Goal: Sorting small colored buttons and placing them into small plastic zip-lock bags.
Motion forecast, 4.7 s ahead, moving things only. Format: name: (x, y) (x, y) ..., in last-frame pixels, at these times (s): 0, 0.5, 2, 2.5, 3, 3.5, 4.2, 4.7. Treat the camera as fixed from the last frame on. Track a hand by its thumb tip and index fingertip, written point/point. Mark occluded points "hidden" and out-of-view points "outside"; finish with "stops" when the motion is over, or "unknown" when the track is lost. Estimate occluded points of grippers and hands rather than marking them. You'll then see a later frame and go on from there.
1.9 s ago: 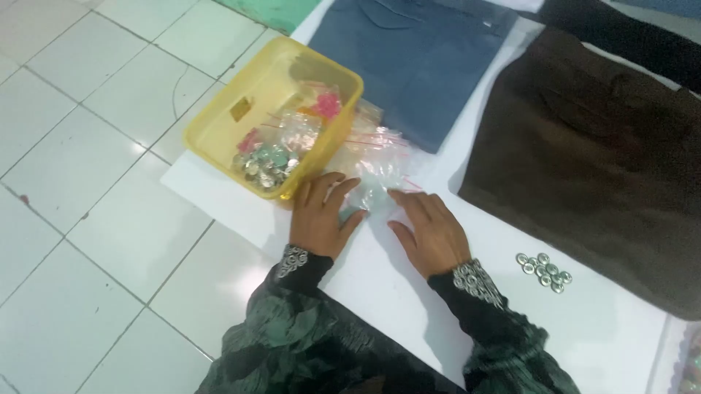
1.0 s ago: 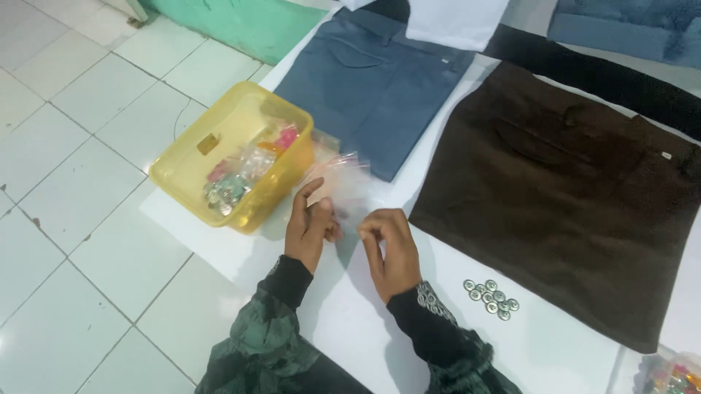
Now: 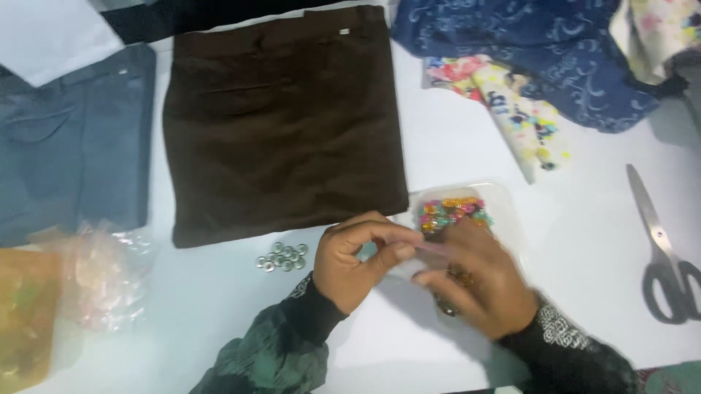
small clear zip-lock bag: (430, 251) (457, 225) (442, 232) (448, 236) (462, 243) (461, 295) outside (276, 343)
left hand: (411, 246)/(418, 241) (446, 222)/(449, 216) (441, 239)/(442, 228) (447, 238)/(451, 232) (455, 242)/(461, 239) (462, 283)/(443, 282) outside/(326, 367) (321, 341)/(314, 307)
right hand: (422, 279)/(415, 247) (461, 234)/(460, 225) (451, 229)/(454, 224) (452, 246)/(457, 238) (460, 257)/(461, 242) (460, 312)/(470, 276) outside (278, 363)/(268, 358)

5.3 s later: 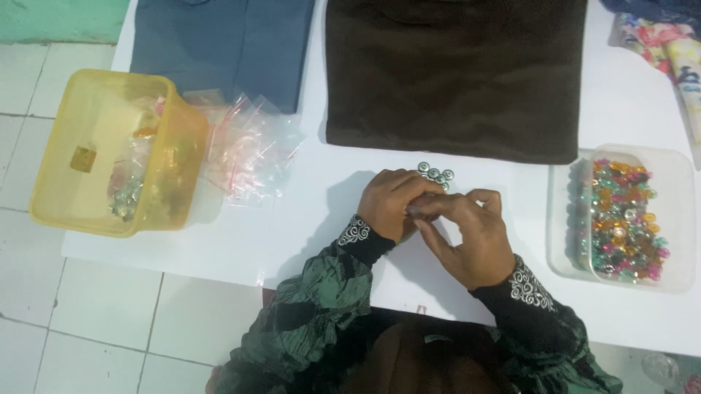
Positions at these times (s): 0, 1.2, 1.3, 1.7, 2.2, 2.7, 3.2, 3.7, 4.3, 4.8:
small clear zip-lock bag: (414, 210) (420, 198) (417, 198) (397, 178) (404, 181) (409, 187) (401, 188) (402, 183) (409, 189) (403, 191)
left hand: (435, 208)/(442, 189) (437, 182)/(447, 178) (436, 182)/(439, 183) (427, 170)/(417, 167) (435, 177)/(426, 173) (439, 186)/(429, 179) (436, 182)/(422, 179) (432, 180)/(425, 174) (437, 185)/(429, 182) (433, 193)/(423, 185)
right hand: (419, 217)/(419, 211) (427, 208)/(416, 200) (424, 210)/(410, 202) (436, 180)/(434, 164) (440, 188)/(438, 186) (446, 169)/(442, 169) (413, 179)/(407, 182) (447, 196)/(441, 192) (461, 180)/(458, 183) (406, 190)/(390, 194)

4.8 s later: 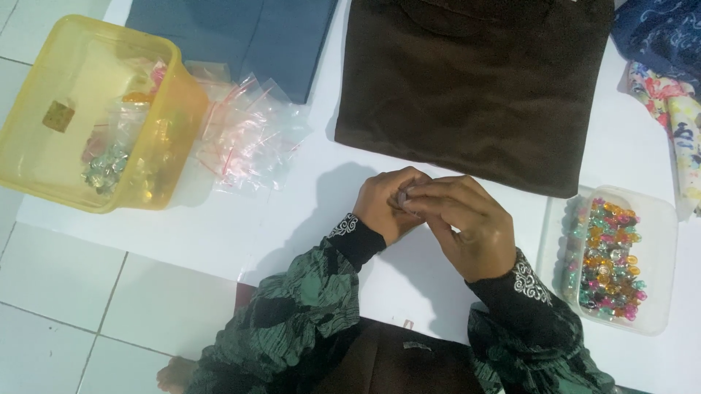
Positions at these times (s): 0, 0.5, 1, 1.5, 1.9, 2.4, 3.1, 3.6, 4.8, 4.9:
left hand: (432, 204)/(425, 196) (436, 201)/(429, 196) (439, 199)/(430, 197) (438, 201)/(432, 197) (441, 203)/(433, 198) (435, 193)/(426, 186) (436, 195)/(433, 190) (425, 186)/(424, 182) (433, 187)/(428, 187) (433, 189)/(431, 189)
right hand: (413, 199)/(399, 202) (455, 221)/(447, 204) (461, 215)/(455, 214) (464, 212)/(455, 214) (457, 199)/(457, 194) (449, 201)/(444, 195) (455, 203)/(453, 198) (440, 187)/(440, 179) (439, 221)/(433, 221) (437, 223)/(429, 222)

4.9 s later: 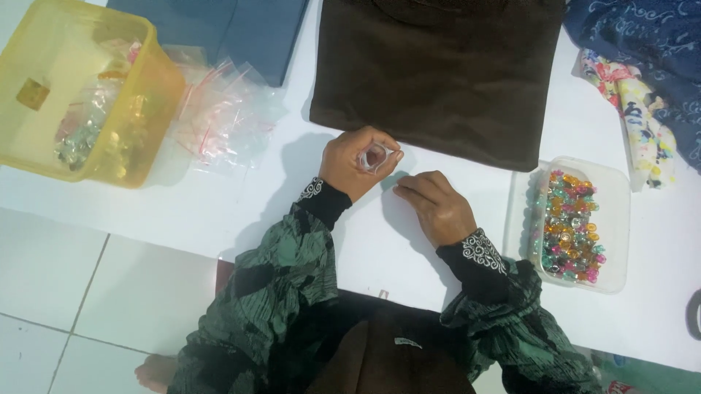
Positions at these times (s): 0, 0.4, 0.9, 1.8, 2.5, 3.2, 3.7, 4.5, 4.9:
small clear zip-lock bag: (373, 156) (374, 157) (379, 162) (386, 127) (360, 122) (398, 149) (397, 141) (419, 135) (421, 139)
bunch of silver buttons: hidden hidden hidden hidden (362, 146) hidden hidden (411, 151) (412, 156)
round silver button: (412, 173) (412, 173) (412, 173) (412, 173) (413, 150) (414, 121) hidden hidden hidden
left hand: (398, 152)/(396, 150) (397, 154)/(394, 153) (403, 160)/(400, 158) (411, 127)/(410, 119) (386, 109)/(383, 103) (419, 159)/(414, 143) (417, 160)/(425, 103) (416, 154)/(416, 134) (424, 170)/(420, 142)
right hand: (405, 189)/(398, 190) (408, 186)/(403, 191) (419, 181)/(409, 186) (417, 160)/(416, 156) (403, 173)/(396, 173) (421, 131)/(421, 129) (400, 143)/(395, 143) (434, 123)/(434, 130) (439, 117)/(436, 124)

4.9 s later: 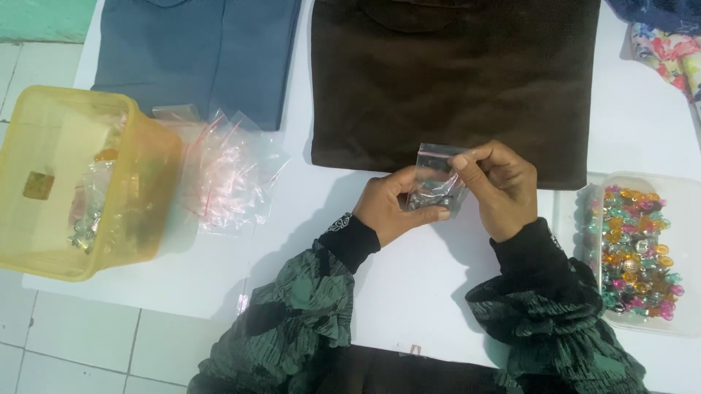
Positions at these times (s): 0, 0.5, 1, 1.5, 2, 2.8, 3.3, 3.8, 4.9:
small clear zip-lock bag: (439, 180) (425, 184) (424, 186) (427, 178) (438, 171) (438, 174) (427, 177) (424, 181) (444, 182)
bunch of silver buttons: (432, 200) (423, 195) (422, 198) (426, 194) (434, 194) (428, 192) (423, 187) (422, 189) (439, 203)
left hand: (446, 217)/(439, 181) (425, 171)/(423, 166) (425, 169)/(424, 166) (423, 167)/(422, 155) (427, 171)/(423, 159) (429, 170)/(424, 165) (421, 161)/(421, 159) (421, 162)/(420, 164) (434, 202)/(434, 182)
right hand: (458, 154)/(456, 161) (433, 172)/(435, 177) (432, 172)/(435, 176) (446, 157)/(442, 164) (453, 150)/(449, 158) (441, 159)/(443, 161) (428, 166)/(429, 165) (430, 166)/(430, 168) (465, 165)/(465, 156)

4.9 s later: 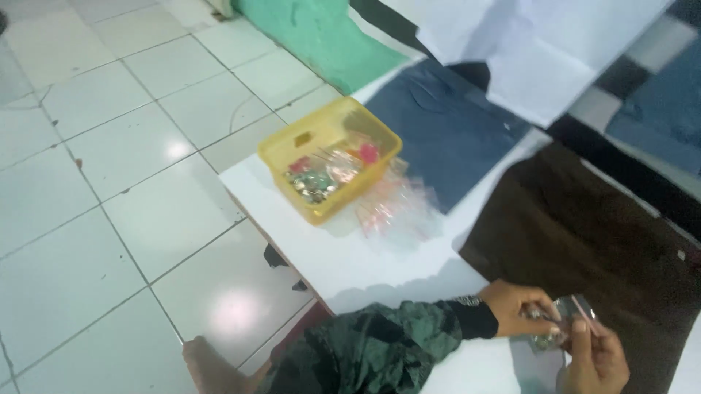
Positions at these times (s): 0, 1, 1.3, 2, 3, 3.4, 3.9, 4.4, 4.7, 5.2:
small clear zip-lock bag: (561, 323) (366, 165) hidden hidden hidden hidden hidden hidden hidden hidden
bunch of silver buttons: (547, 335) (366, 170) hidden hidden hidden hidden hidden hidden hidden hidden
left hand: (553, 329)/(555, 317) (364, 156)/(360, 129) (366, 167)/(370, 162) outside/(622, 384) outside outside outside outside outside outside
right hand: (582, 323)/(582, 317) (381, 153)/(382, 130) (382, 171)/(383, 156) outside outside outside outside outside outside outside

